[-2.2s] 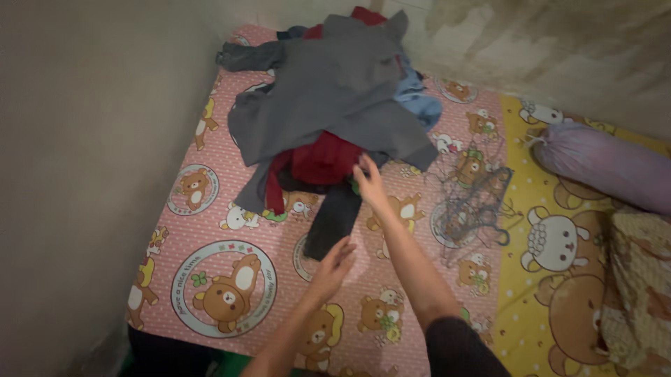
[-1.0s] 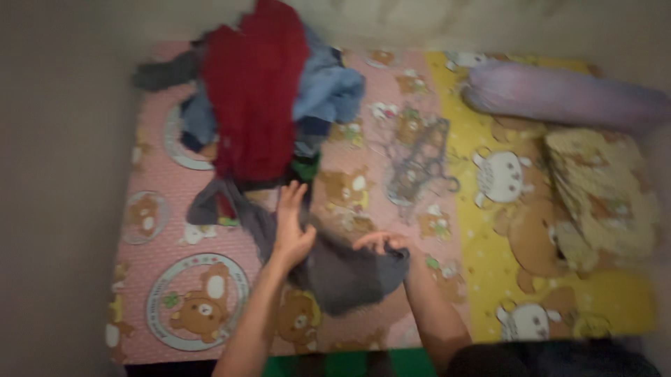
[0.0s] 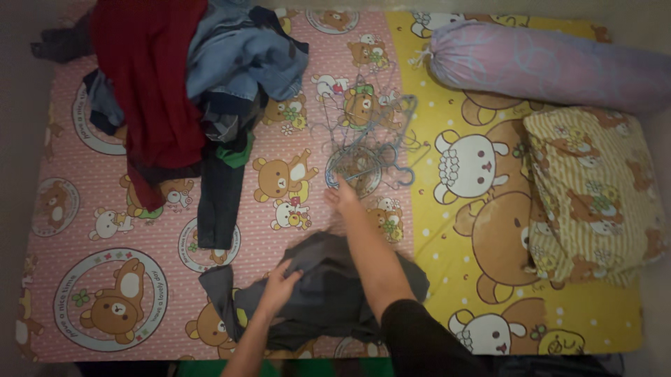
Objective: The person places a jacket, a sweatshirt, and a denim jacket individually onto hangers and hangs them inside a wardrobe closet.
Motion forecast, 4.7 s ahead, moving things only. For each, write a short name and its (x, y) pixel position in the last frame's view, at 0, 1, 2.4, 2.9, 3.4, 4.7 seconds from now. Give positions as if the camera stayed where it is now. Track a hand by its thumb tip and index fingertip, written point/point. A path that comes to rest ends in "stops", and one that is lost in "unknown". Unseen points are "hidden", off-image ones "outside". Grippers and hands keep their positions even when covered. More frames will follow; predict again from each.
gray collared jacket: (320, 291) (329, 306) outside outside outside outside
blue plastic hanger: (372, 149) (401, 189) hidden outside outside outside
left hand: (300, 273)/(300, 262) (308, 287)/(306, 264) outside outside outside outside
right hand: (340, 175)/(336, 180) (380, 258)/(369, 249) unknown

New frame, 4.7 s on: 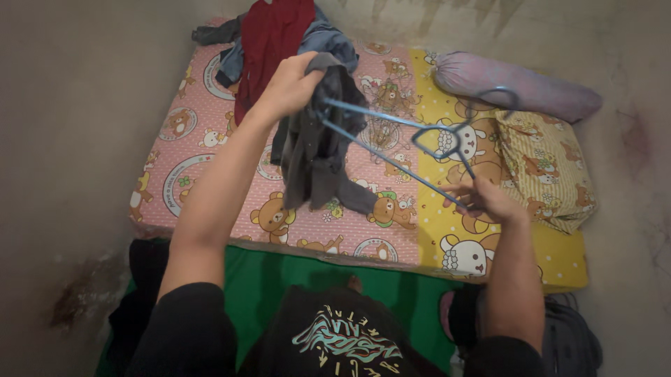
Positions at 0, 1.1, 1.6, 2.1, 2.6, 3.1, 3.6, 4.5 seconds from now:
gray collared jacket: (318, 141) (312, 158) (330, 154) (339, 152) (357, 159) (360, 159) (363, 167) (362, 159)
blue plastic hanger: (425, 149) (374, 117) (333, 90) (374, 100) (402, 105) (394, 105) (401, 107) (400, 106)
left hand: (324, 71)/(329, 64) (394, 99)/(377, 69) (348, 73)/(324, 46) (400, 87)/(378, 56) (364, 123)/(365, 105) (400, 137)/(402, 119) (393, 157)/(405, 141) (398, 151)/(400, 134)
right hand: (479, 175)/(444, 190) (370, 184)/(391, 154) (448, 114)/(447, 117) (430, 154)/(432, 130) (423, 130)/(423, 127) (412, 153)/(414, 132) (413, 147)/(414, 135) (405, 151)/(411, 137)

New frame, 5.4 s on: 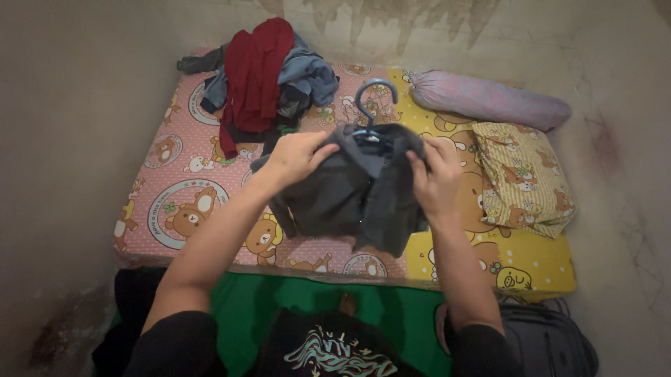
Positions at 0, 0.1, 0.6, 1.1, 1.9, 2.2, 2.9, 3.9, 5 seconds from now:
gray collared jacket: (346, 191) (340, 191) (334, 187) (314, 205) (244, 213) (224, 211) (236, 187) (111, 336) outside
blue plastic hanger: (367, 134) (361, 134) (368, 135) (323, 148) (257, 144) (246, 143) (241, 128) (12, 336) outside
left hand: (336, 147)/(325, 144) (332, 145)/(320, 142) (300, 169)/(297, 138) (258, 161)/(241, 166) (117, 174)/(132, 176) (95, 194)/(82, 179) (225, 208)/(200, 206) outside outside
right hand: (411, 152)/(417, 142) (383, 187)/(390, 172) (398, 153)/(412, 155) (380, 181)/(389, 178) (336, 175)/(340, 170) (301, 159)/(309, 157) (287, 142)/(299, 137) (107, 232)/(100, 227) outside

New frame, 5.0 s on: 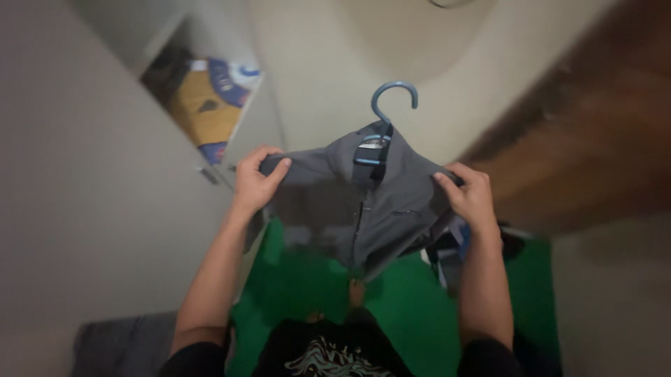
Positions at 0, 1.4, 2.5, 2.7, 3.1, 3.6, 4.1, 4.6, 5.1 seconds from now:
gray collared jacket: (362, 204) (275, 55) (201, 55) (190, 24) outside outside outside outside outside
blue plastic hanger: (372, 145) (265, 14) outside outside outside outside outside outside outside
white wardrobe door: (94, 178) (31, 41) (10, 122) outside stops
left hand: (287, 162)/(279, 155) (188, 95)/(182, 100) (165, 241)/(154, 254) (183, 190)/(162, 200) outside outside outside outside outside
right hand: (436, 175)/(442, 173) (315, 13)/(324, 18) outside outside outside outside outside outside outside

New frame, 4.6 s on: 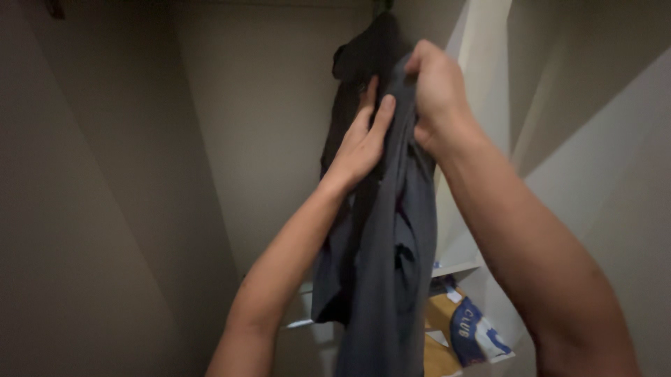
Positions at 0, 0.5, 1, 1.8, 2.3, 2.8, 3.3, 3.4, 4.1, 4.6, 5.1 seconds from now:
left hand: (389, 99)/(372, 77) (383, 117)/(365, 95) (434, 302)/(371, 180) unknown
right hand: (412, 59)/(412, 67) (398, 106)/(391, 108) (428, 148)/(431, 127) outside outside unknown

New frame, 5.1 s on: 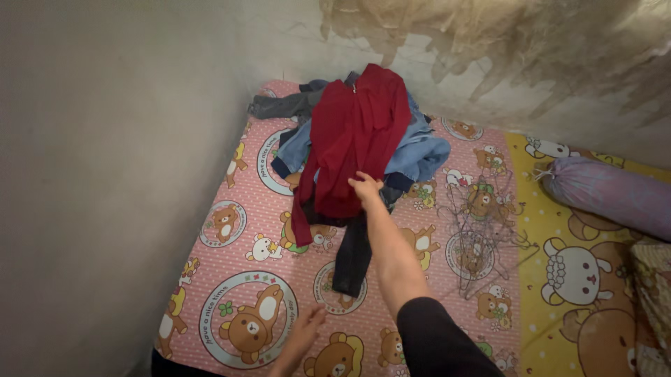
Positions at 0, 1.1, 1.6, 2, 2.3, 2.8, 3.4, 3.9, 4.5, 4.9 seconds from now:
dark red sweatshirt: (354, 141) (386, 193) outside outside (519, 365) (502, 352) (552, 372) outside outside outside
thin wire hanger: (488, 260) (488, 260) (488, 260) (488, 260) (488, 260) (488, 260) (524, 257) (643, 292) outside hidden
left hand: (322, 312)/(323, 305) (372, 216)/(386, 219) outside outside/(560, 360) outside/(489, 369) (470, 366)/(458, 355) (514, 325)/(502, 302) outside unknown
right hand: (349, 179)/(357, 175) outside (527, 356)/(510, 347) outside (513, 302)/(516, 296) (480, 281)/(497, 275) (517, 285)/(517, 282) outside outside outside

